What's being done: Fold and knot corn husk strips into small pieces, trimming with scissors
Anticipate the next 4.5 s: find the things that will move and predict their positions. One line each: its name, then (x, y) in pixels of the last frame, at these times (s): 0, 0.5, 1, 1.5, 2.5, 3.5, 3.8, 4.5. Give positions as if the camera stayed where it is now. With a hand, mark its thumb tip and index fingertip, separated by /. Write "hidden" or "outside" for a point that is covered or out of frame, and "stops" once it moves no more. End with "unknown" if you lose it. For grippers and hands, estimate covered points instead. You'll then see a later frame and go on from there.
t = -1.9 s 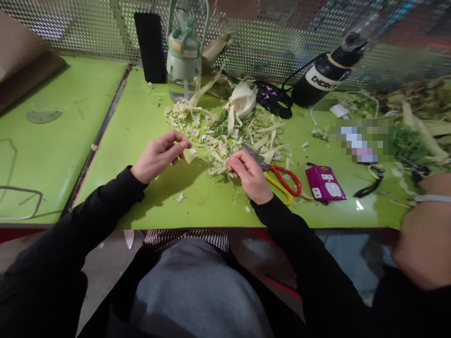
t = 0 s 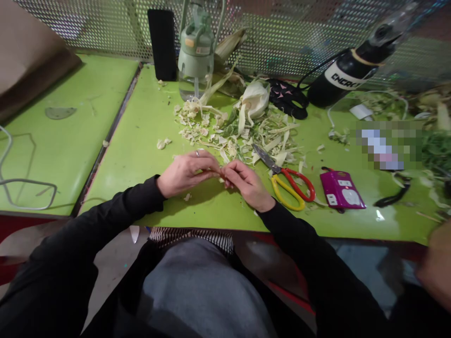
small folded corn husk strip: (221, 176) (215, 183) (217, 182) (217, 175) (214, 171) (215, 169) (213, 170) (210, 165)
left hand: (219, 174)/(218, 175) (221, 180)/(215, 178) (221, 187)/(216, 185) (221, 178)/(213, 173) (206, 170)/(211, 169) (208, 167)/(209, 167) (207, 169)/(209, 170) (201, 155)/(198, 156)
right hand: (224, 169)/(225, 177) (228, 167)/(231, 175) (218, 175)/(222, 179) (219, 174)/(219, 172) (214, 171)/(215, 171) (215, 169)/(216, 169) (214, 170)/(215, 170) (218, 174)/(220, 179)

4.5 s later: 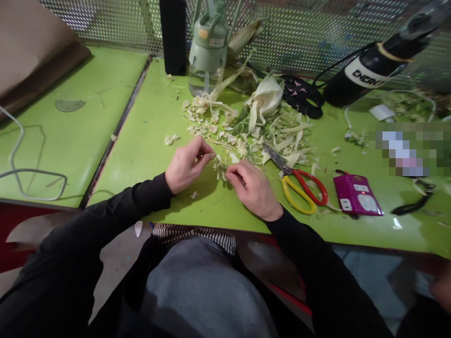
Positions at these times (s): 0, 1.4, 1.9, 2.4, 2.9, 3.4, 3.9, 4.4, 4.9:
red and yellow handled scissors: (295, 177) (292, 175) (305, 169) (291, 185) (269, 194) (268, 192) (274, 183) (266, 181) (267, 183)
small folded corn husk strip: (219, 163) (225, 159) (225, 152) (220, 151) (219, 149) (220, 153) (221, 149) (219, 151) (220, 155)
left hand: (210, 154)/(206, 154) (224, 162)/(222, 156) (219, 153)/(216, 145) (219, 150)/(214, 142) (217, 149)/(209, 142) (221, 157)/(214, 150) (219, 150)/(214, 144) (220, 153)/(218, 147) (223, 160)/(222, 153)
right hand: (227, 173)/(228, 179) (296, 177)/(292, 167) (310, 184)/(313, 173) (283, 199)/(277, 193) (266, 199)/(255, 202) (262, 197)/(258, 201) (259, 200)/(268, 190) (252, 198)/(264, 184) (252, 200)/(262, 190)

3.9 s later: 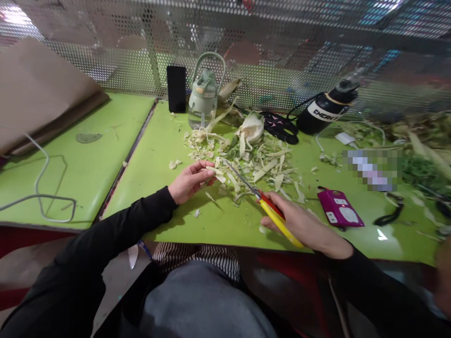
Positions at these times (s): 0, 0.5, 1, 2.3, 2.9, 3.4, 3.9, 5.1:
red and yellow handled scissors: (264, 200) (258, 198) (258, 200) (258, 200) (260, 202) (258, 185) (254, 196) (239, 205)
small folded corn husk strip: (217, 172) (216, 174) (217, 177) (217, 177) (218, 180) (209, 161) (208, 157) (213, 167)
left hand: (216, 173)/(212, 167) (217, 175)/(215, 170) (220, 181)/(219, 175) (221, 182)/(219, 176) (222, 185)/(220, 179) (210, 162)/(203, 160) (210, 161)/(201, 159) (217, 171)/(208, 166)
right hand: (253, 215)/(260, 206) (247, 214)/(257, 201) (248, 216)/(255, 207) (249, 212)/(256, 198) (252, 212)/(259, 208) (249, 194)/(248, 192) (242, 206)/(242, 201) (231, 212)/(231, 213)

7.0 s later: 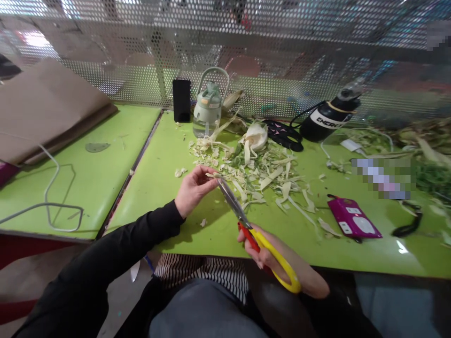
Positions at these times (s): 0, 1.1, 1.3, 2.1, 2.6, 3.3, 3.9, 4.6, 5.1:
red and yellow handled scissors: (252, 234) (257, 233) (257, 233) (254, 230) (269, 231) (257, 230) (255, 232) (250, 222) (251, 223)
right hand: (256, 246)/(243, 241) (266, 246)/(247, 243) (268, 242)/(246, 248) (266, 238)/(243, 246) (275, 244)/(256, 246) (269, 242)/(248, 244) (260, 246)/(248, 245) (239, 245)/(247, 223) (236, 242)/(244, 226)

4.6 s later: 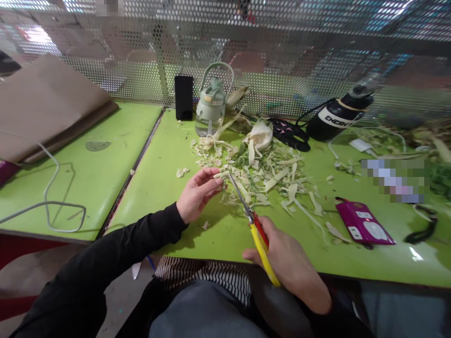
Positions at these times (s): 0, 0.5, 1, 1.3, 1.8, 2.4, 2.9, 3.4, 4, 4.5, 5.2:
red and yellow handled scissors: (254, 225) (255, 226) (255, 228) (255, 228) (254, 228) (256, 241) (258, 240) (260, 239) (260, 241) (261, 242) (265, 246)
small folded corn husk strip: (221, 176) (224, 179) (224, 179) (225, 180) (224, 179) (222, 180) (222, 181) (223, 182) (224, 185) stops
left hand: (222, 180)/(217, 172) (225, 183)/(220, 175) (227, 184)/(221, 177) (227, 185)/(221, 177) (227, 184)/(220, 177) (226, 184)/(218, 177) (227, 184)/(219, 177) (229, 188)/(220, 180) (229, 189)/(221, 181) stops
right hand: (242, 249)/(251, 226) (240, 246)/(247, 229) (247, 250)/(245, 237) (250, 248)/(245, 237) (246, 241)/(246, 238) (277, 269)/(242, 257) (280, 266)/(243, 256) (291, 268)/(248, 257) (276, 270)/(247, 256) (294, 274)/(247, 257) (280, 265)/(265, 276)

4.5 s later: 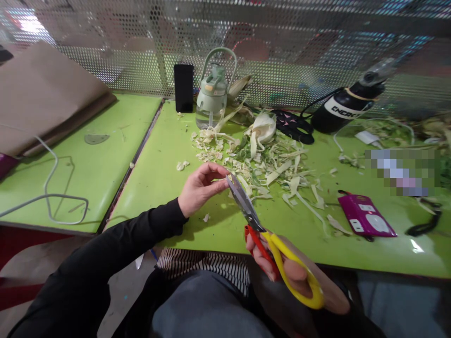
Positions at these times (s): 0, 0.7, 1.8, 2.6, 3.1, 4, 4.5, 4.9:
red and yellow handled scissors: (262, 234) (266, 238) (278, 196) stops
small folded corn husk strip: (225, 179) (225, 180) (226, 172) (239, 181) (241, 195) (243, 194) (243, 195) (241, 187)
left hand: (232, 182)/(224, 175) (232, 183)/(224, 177) (225, 175)/(224, 167) (242, 188)/(239, 177) (244, 200)/(243, 184) (248, 200)/(240, 188) (244, 199)/(242, 194) (240, 190)/(235, 184)
right hand: (295, 265)/(248, 249) (281, 257)/(265, 266) (273, 204)/(282, 200) (244, 183)/(244, 181) (245, 193)/(248, 193) (245, 195)/(244, 193) (246, 191)/(245, 194) (244, 184)/(244, 186)

